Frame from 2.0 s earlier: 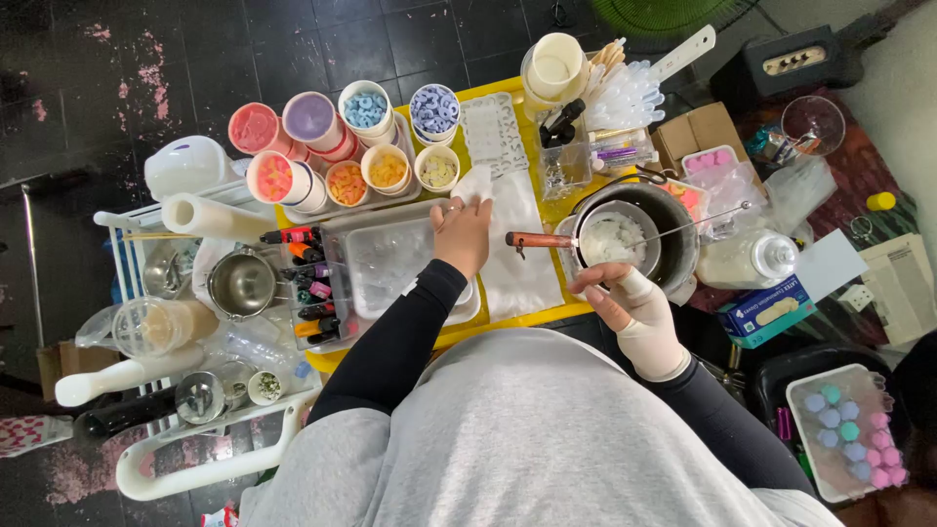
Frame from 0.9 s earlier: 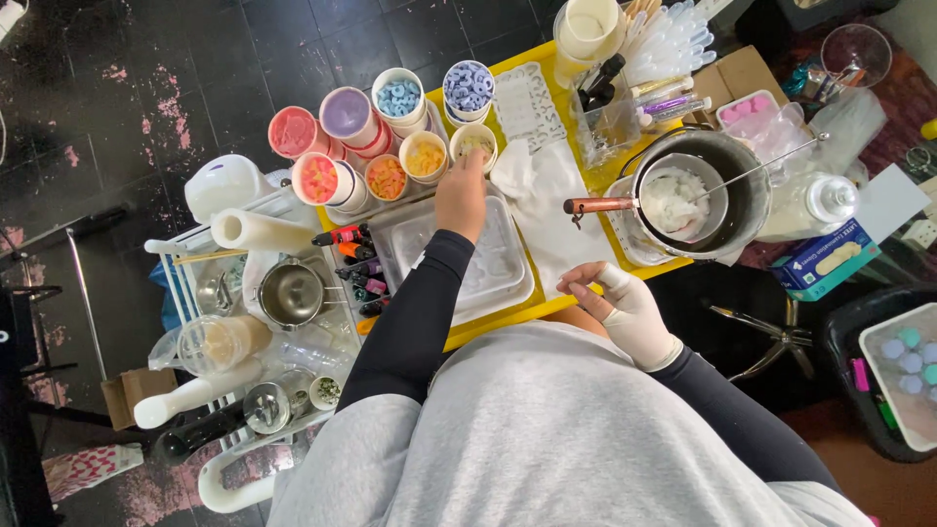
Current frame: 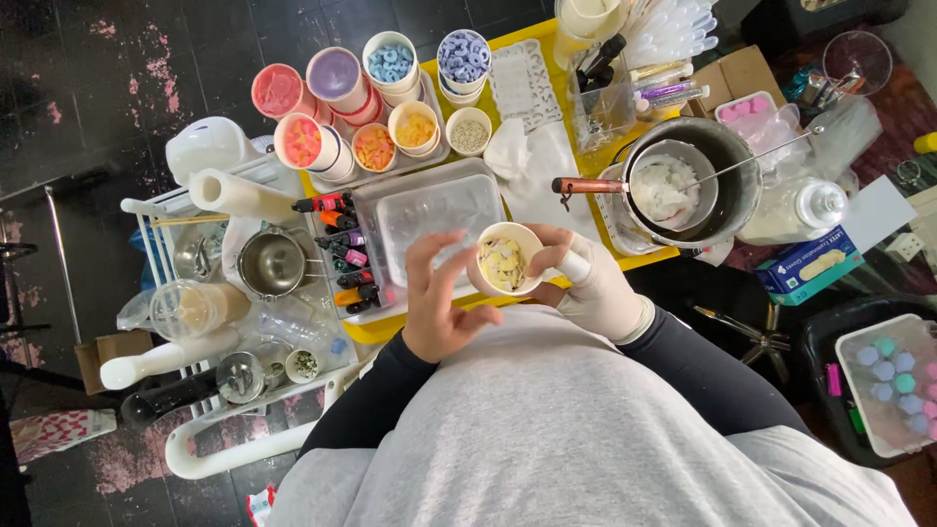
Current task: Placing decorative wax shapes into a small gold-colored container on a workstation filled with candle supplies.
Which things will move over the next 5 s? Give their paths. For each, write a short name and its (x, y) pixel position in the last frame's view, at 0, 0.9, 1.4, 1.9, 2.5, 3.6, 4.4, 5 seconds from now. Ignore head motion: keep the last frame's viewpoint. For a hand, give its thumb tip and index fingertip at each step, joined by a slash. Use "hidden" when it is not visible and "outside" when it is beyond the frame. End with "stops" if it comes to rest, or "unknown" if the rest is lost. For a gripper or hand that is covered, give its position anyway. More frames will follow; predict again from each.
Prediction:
paper cup of pale yellow flakes: (507, 259) (553, 298) (522, 276) (528, 271) (501, 270) (511, 248) stops
left hand: (510, 310)/(485, 251) (540, 301)/(520, 247) (539, 291)/(496, 233) (544, 298)/(511, 236) (522, 304)/(489, 245) (533, 280)/(534, 284) (522, 273)/(523, 271) (532, 280)/(529, 276)
right hand: (517, 299)/(533, 271) (544, 288)/(532, 270) (552, 268)/(544, 270) (544, 296)/(552, 287) (569, 272)/(577, 266) (548, 291)/(547, 291) (538, 281)/(552, 271) (538, 286)/(548, 270)

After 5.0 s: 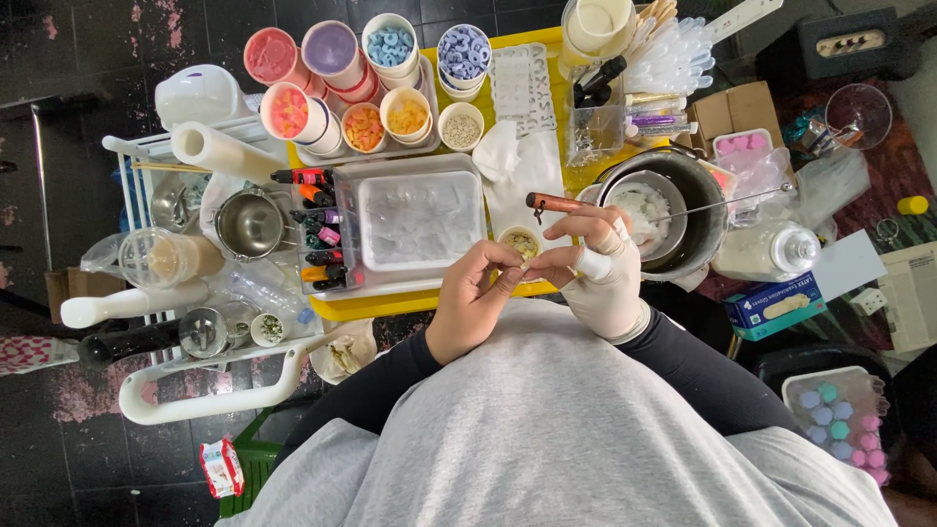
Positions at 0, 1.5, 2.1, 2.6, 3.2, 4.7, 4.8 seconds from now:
small translucent shape: hidden hidden hidden (451, 237) (480, 264) stops
left hand: (519, 272)/(517, 268) (486, 261)/(489, 264) (441, 247)/(449, 250) (444, 249)/(452, 246) (458, 276)/(472, 255) (486, 284)/(494, 239) (489, 284)/(495, 239)
right hand: (524, 279)/(536, 264) (522, 274)/(533, 268) (519, 264)/(531, 252) (517, 261)/(530, 249) (502, 283)/(498, 276) (514, 273)/(501, 269) (505, 267)/(502, 259)

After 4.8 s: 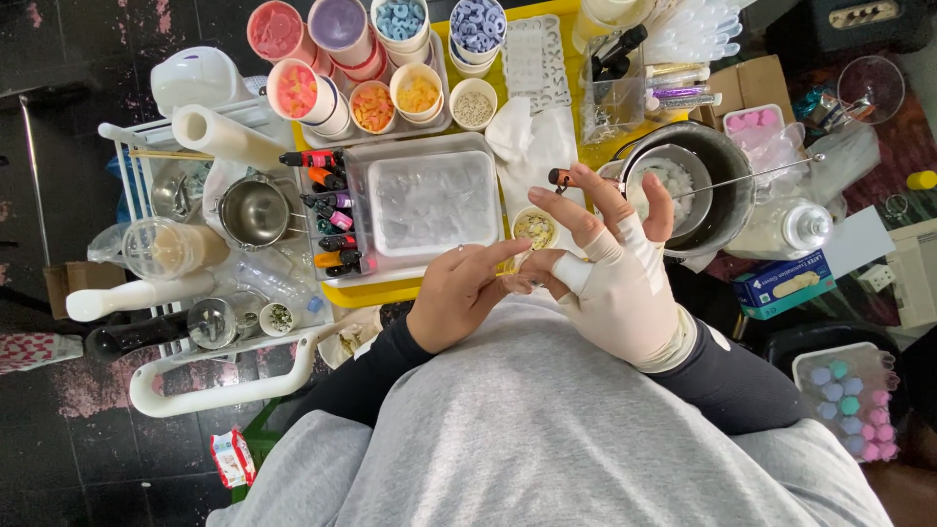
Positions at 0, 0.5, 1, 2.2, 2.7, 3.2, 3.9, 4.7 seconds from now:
small translucent shape: (514, 269) (516, 267) (514, 266) (510, 265) (506, 267) (507, 265) (516, 265) (469, 227)
left hand: (517, 286)/(525, 240) (521, 284)/(527, 236) (527, 283)/(528, 236) (520, 278)/(520, 237) (514, 281)/(516, 238) (511, 281)/(511, 237) (520, 299)/(513, 234) (479, 239)/(463, 210)
right hand: (536, 269)/(534, 260) (536, 270)/(535, 259) (540, 272)/(525, 259) (522, 275)/(524, 269) (519, 277)/(520, 268) (520, 271)/(520, 263) (548, 288)/(537, 279) (529, 273)/(536, 262)

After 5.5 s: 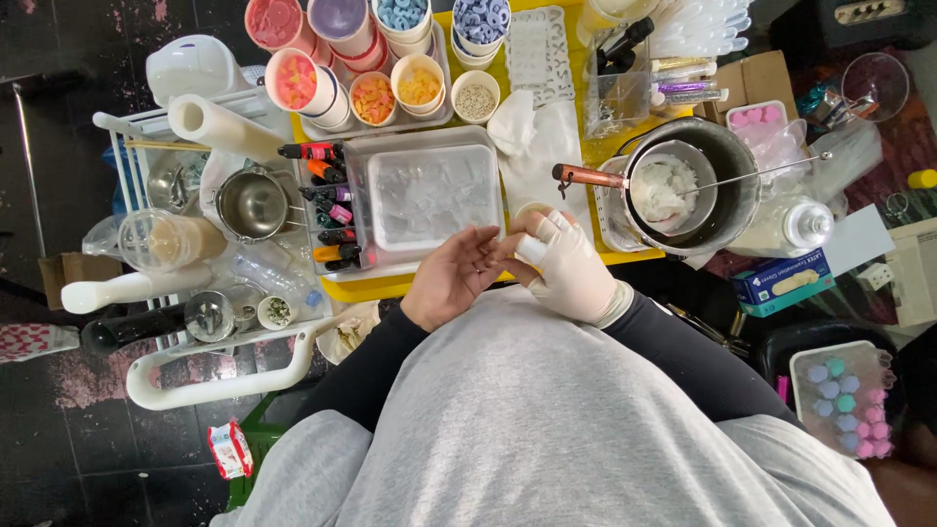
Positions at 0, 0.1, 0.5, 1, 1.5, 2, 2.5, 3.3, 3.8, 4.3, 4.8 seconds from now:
left hand: (466, 227)/(495, 233) (476, 231)/(508, 236) (472, 234)/(490, 240) (446, 227)/(438, 257) (448, 237)/(442, 264) (497, 248)/(498, 270) (522, 265)/(521, 277) (516, 250)/(535, 270) (520, 247)/(528, 259) (424, 251)/(420, 268) (413, 248)/(426, 251)
right hand: (504, 271)/(502, 255) (501, 267)/(498, 257) (522, 254)/(523, 243) (535, 230)/(545, 226) (552, 222)/(553, 220) (533, 255)/(542, 250) (535, 272)/(538, 270) (527, 268)/(532, 252) (546, 247)/(552, 245) (533, 239)/(535, 241) (512, 240)/(513, 242)

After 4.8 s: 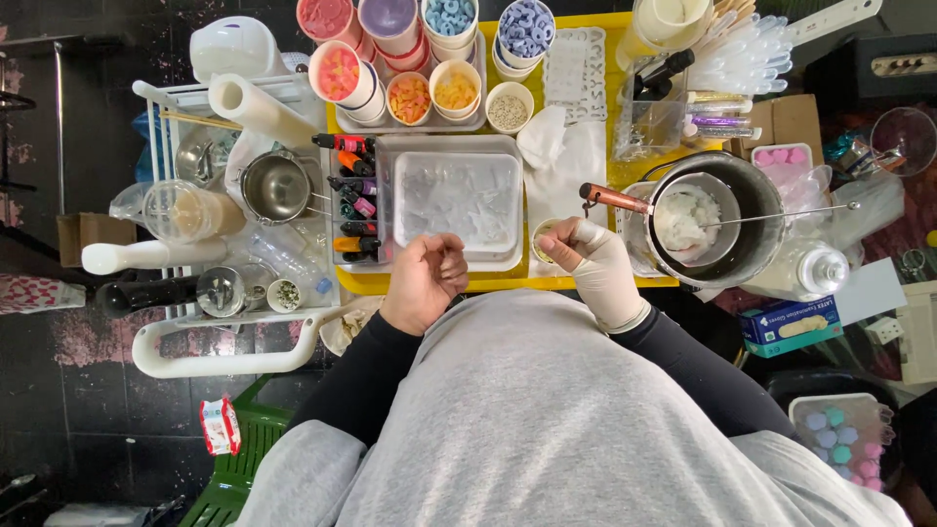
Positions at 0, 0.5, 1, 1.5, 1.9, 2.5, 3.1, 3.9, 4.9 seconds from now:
small translucent shape: hidden (463, 240) (472, 248) (522, 259) (538, 268) (547, 278) (543, 279) (540, 275) (542, 265)
left hand: (441, 242)/(453, 247) (468, 249)/(465, 246) (468, 256)/(468, 254) (517, 283)/(503, 220) (553, 299)/(544, 243) (558, 303)/(555, 253) (556, 306)/(552, 255) (554, 302)/(551, 252) (554, 278)/(545, 242)
right hand: (543, 244)/(543, 245) (555, 246)/(553, 249) (537, 259)/(537, 257) (537, 273)/(544, 263) (554, 290)/(567, 282) (559, 287)/(557, 280) (559, 284)/(557, 277) (554, 287)/(554, 276) (558, 271)/(560, 256)

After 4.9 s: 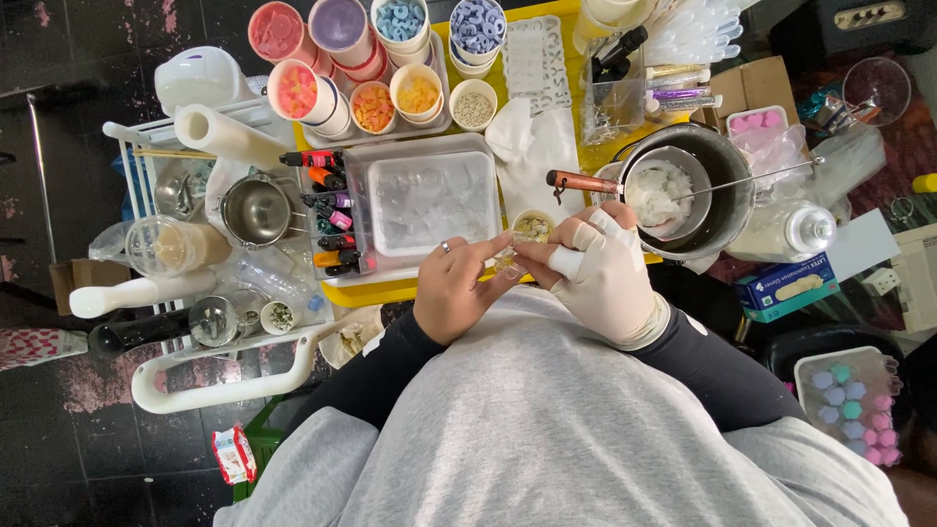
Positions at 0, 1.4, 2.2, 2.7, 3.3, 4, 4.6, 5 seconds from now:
small translucent shape: (507, 261) (460, 237) (444, 226) hidden hidden hidden hidden hidden
left hand: (522, 273)/(508, 238) (477, 258)/(446, 219) (456, 249)/(418, 209) (457, 249)/(482, 253) (456, 240)/(449, 264) (457, 242)/(459, 261) (473, 243)/(478, 259) (514, 239)/(518, 253)
right hand: (522, 265)/(521, 250) (536, 248)/(549, 238) (521, 269)/(526, 255) (484, 283)/(479, 270) (536, 239)/(541, 232) (522, 235)/(526, 231) (533, 240)/(544, 237) (548, 267)/(531, 251)

